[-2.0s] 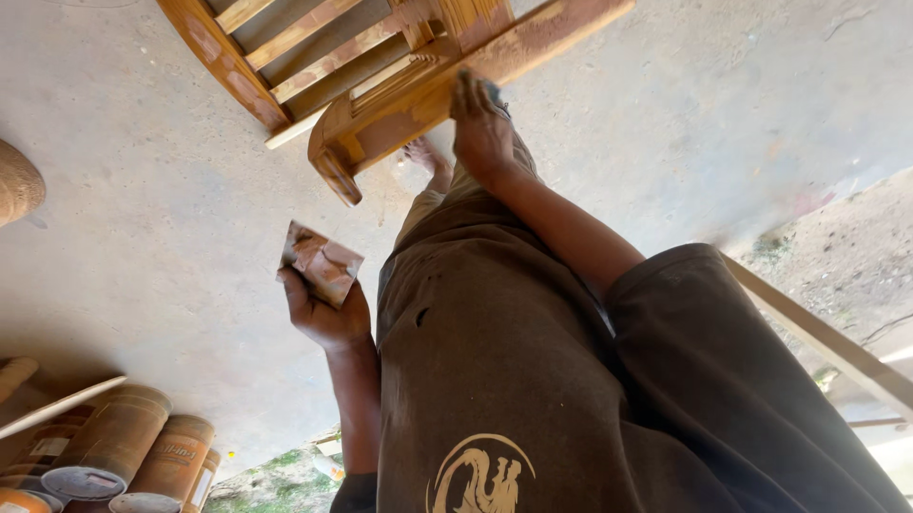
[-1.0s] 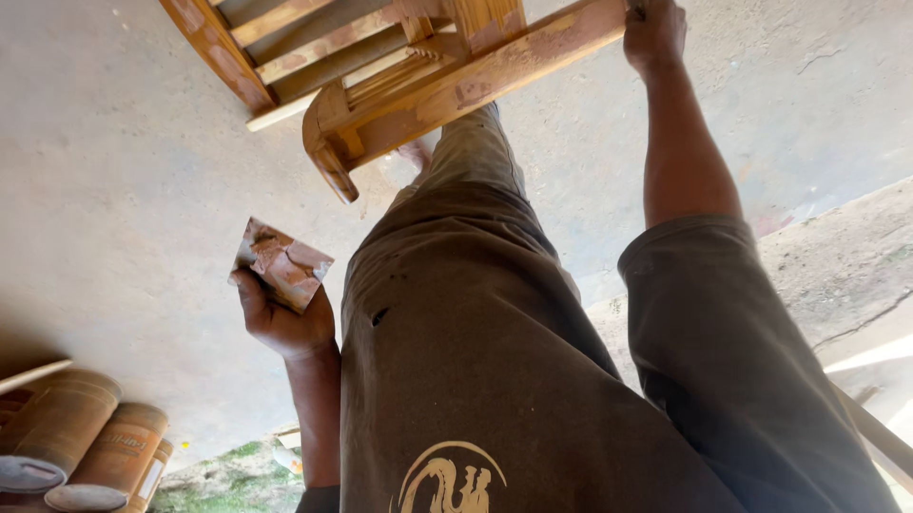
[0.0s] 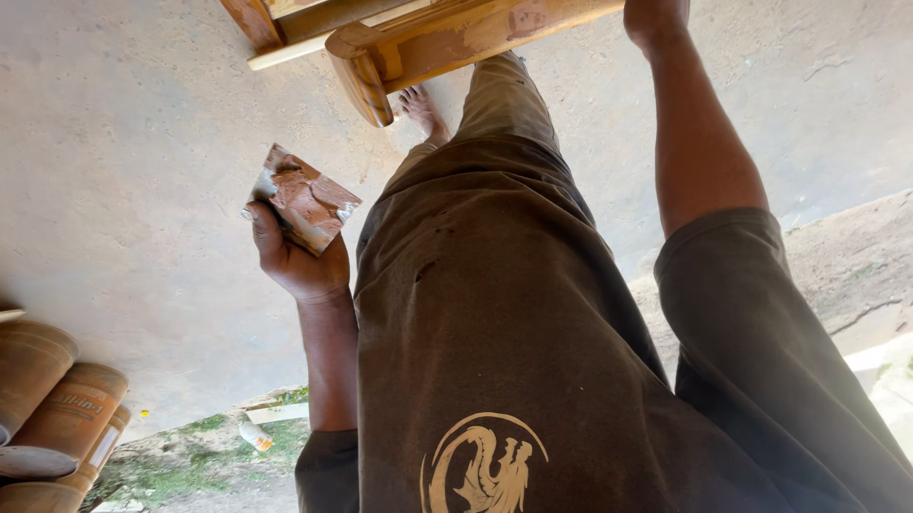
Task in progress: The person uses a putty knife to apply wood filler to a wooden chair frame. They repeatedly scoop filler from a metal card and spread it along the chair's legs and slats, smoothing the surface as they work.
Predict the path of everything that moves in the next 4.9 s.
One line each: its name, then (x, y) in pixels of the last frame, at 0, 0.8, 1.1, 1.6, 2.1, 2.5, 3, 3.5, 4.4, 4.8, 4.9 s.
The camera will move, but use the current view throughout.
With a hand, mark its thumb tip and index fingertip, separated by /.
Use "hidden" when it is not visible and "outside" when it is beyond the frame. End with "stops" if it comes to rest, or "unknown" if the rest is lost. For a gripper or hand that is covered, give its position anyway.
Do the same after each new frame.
metal card with wood filler: (305, 200) (317, 176) (314, 159) (350, 171) (308, 167) (295, 181) (299, 162) (321, 180) (426, 235) (350, 247) (330, 259)
flat putty knife blade: hidden (648, 80) (677, 31) outside outside outside (652, 28) outside outside outside outside
left hand: (248, 214)/(269, 176) (262, 186)/(281, 149) (260, 172)/(278, 132) (296, 181)/(314, 143) (252, 179)/(273, 139) (240, 188)/(259, 149) (243, 173)/(264, 132) (276, 206)/(286, 176) (398, 269)/(403, 244) (332, 285)/(336, 260) (314, 293)/(317, 266)
right hand: outside (650, 75)/(657, 53) (685, 31)/(691, 13) outside outside (620, 1)/outside (662, 29)/(673, 11) outside outside outside outside

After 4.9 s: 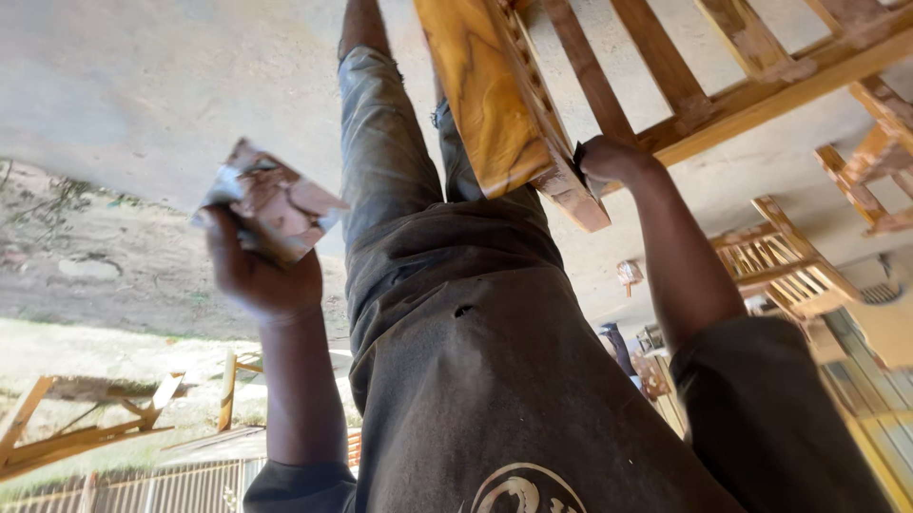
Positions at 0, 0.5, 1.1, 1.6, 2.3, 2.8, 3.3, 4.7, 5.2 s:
metal card with wood filler: (271, 201) (239, 177) (250, 162) (240, 164) (244, 131) (352, 181) (418, 274) (575, 285) (580, 288)
flat putty knife blade: (582, 162) (605, 170) (572, 176) (629, 163) (631, 172) (596, 204) (630, 163) (671, 126) (824, 50)
left hand: (208, 221)/(240, 189) (159, 181)/(194, 159) (167, 162)/(210, 145) (158, 166)/(201, 146) (151, 110)/(210, 87) (286, 171)/(331, 148) (378, 282)/(401, 255) (557, 305)/(556, 285) (565, 308)/(559, 284)
right hand: (586, 167)/(580, 171) (612, 163)/(603, 165) (579, 186)/(572, 186) (629, 161)/(622, 149) (633, 179)/(641, 167) (603, 215)/(614, 203) (632, 169)/(643, 153) (672, 132)/(663, 122) (822, 43)/(825, 21)

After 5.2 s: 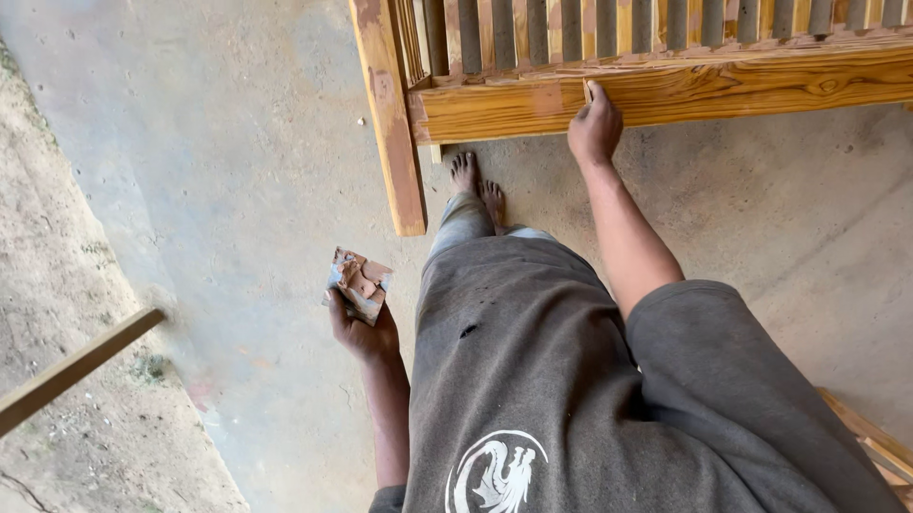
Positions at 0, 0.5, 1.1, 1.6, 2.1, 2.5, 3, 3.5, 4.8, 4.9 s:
metal card with wood filler: (358, 284) (368, 196) (377, 198) (392, 187) (537, 153) (576, 151) (516, 192) (515, 158) (460, 103) (450, 106)
flat putty knife blade: (588, 93) (509, 150) (535, 133) (483, 158) (591, 164) (643, 185) (695, 94) (719, 120) (726, 97) (720, 95)
left hand: (328, 295)/(339, 265) (327, 200)/(347, 183) (338, 200)/(358, 182) (355, 182)/(374, 168) (515, 134)/(510, 166) (550, 133)/(547, 160) (485, 187)/(493, 178) (484, 149)/(491, 145) (425, 89)/(437, 85) (416, 92)/(429, 88)
right hand: (586, 86)/(583, 56) (508, 144)/(497, 125) (543, 135)/(536, 109) (475, 146)/(477, 138) (614, 188)/(604, 164) (664, 200)/(652, 185) (688, 113)/(695, 79) (715, 111)/(734, 74) (728, 74)/(737, 49) (716, 84)/(715, 64)

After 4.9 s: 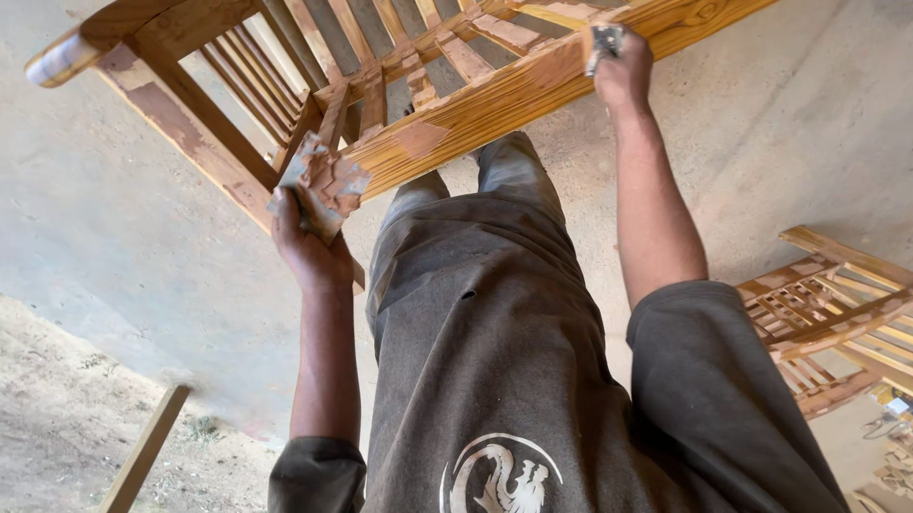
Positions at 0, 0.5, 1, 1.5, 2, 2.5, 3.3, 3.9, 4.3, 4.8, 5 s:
metal card with wood filler: (321, 185) (326, 198) (322, 197) (392, 141) (496, 99) (528, 66) (510, 127) (456, 143) (438, 140) (459, 124) (517, 120)
flat putty knife blade: (602, 47) (484, 106) (555, 70) (583, 115) (567, 124) (647, 100) (678, 54) (708, 7) (653, 62) outside outside
left hand: (278, 194)/(291, 175) (285, 206)/(296, 182) (276, 203)/(292, 179) (351, 144)/(366, 138) (465, 85)/(472, 120) (494, 63)/(496, 65) (481, 131)/(479, 114) (424, 150)/(431, 131) (402, 150)/(411, 131) (431, 128)/(434, 108) (493, 122)/(490, 103)
right hand: (595, 36)/(586, 12) (485, 113)/(481, 68) (558, 75)/(552, 29) (582, 120)/(580, 87) (567, 164)/(551, 138) (662, 112)/(646, 83) (667, 65)/(667, 22) outside (646, 41)/(643, 21) outside outside

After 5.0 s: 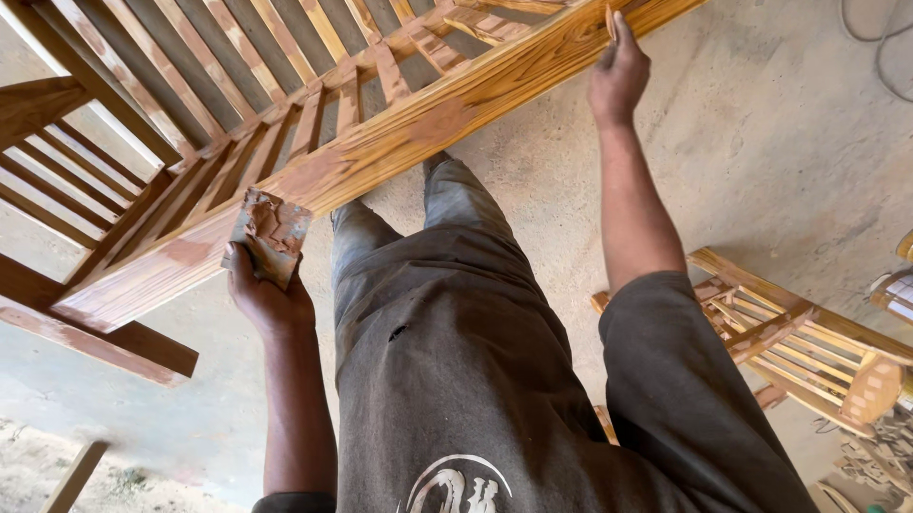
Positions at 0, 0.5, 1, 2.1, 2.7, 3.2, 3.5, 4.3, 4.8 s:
metal card with wood filler: (270, 235) (332, 234) (333, 238) (257, 313) (239, 353) (220, 366) (224, 336) (256, 364) (249, 366)
flat putty knife blade: (611, 34) (610, 47) (468, 123) (418, 140) (442, 130) (339, 191) (283, 224) (292, 238) (228, 271)
left hand: (228, 248)/(242, 221) (297, 248)/(302, 228) (301, 258)/(305, 233) (221, 339)/(230, 308) (209, 378)/(218, 347) (192, 391)/(201, 359) (191, 363)/(203, 332) (238, 390)/(241, 365) (230, 396)/(233, 369)
right hand: (607, 28)/outside (609, 19)/outside (479, 112)/(464, 88) (401, 135)/(391, 99) (420, 105)/(422, 103) unknown

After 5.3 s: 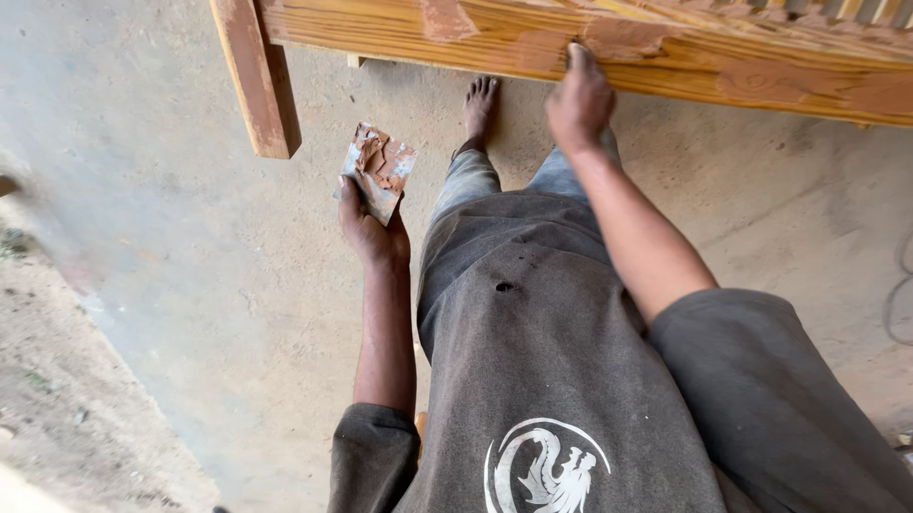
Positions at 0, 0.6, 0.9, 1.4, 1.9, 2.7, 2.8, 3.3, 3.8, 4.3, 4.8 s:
metal card with wood filler: (377, 170) (392, 145) (452, 81) (609, 46) (652, 126) (693, 108) (715, 99) (837, 107) (783, 87) (745, 86) (740, 100)
flat putty knife blade: (572, 54) (619, 103) (720, 225) outside (865, 100) (853, 104) (838, 111) outside outside outside outside
left hand: (338, 185)/(356, 164) (351, 153)/(370, 136) (407, 74)/(423, 66) (598, 16)/(607, 12) (655, 109)/(647, 94) (684, 90)/(681, 78) (707, 81)/(703, 74) (839, 84)/(808, 105) (775, 54)/(755, 82) (741, 55)/(725, 50) (732, 72)/(717, 71)
right hand: (570, 48)/(566, 6) (610, 93)/(613, 72) (731, 201)/(741, 193) outside (867, 108)/(895, 80) (864, 97)/(881, 62) (853, 100)/(862, 73) outside outside outside outside

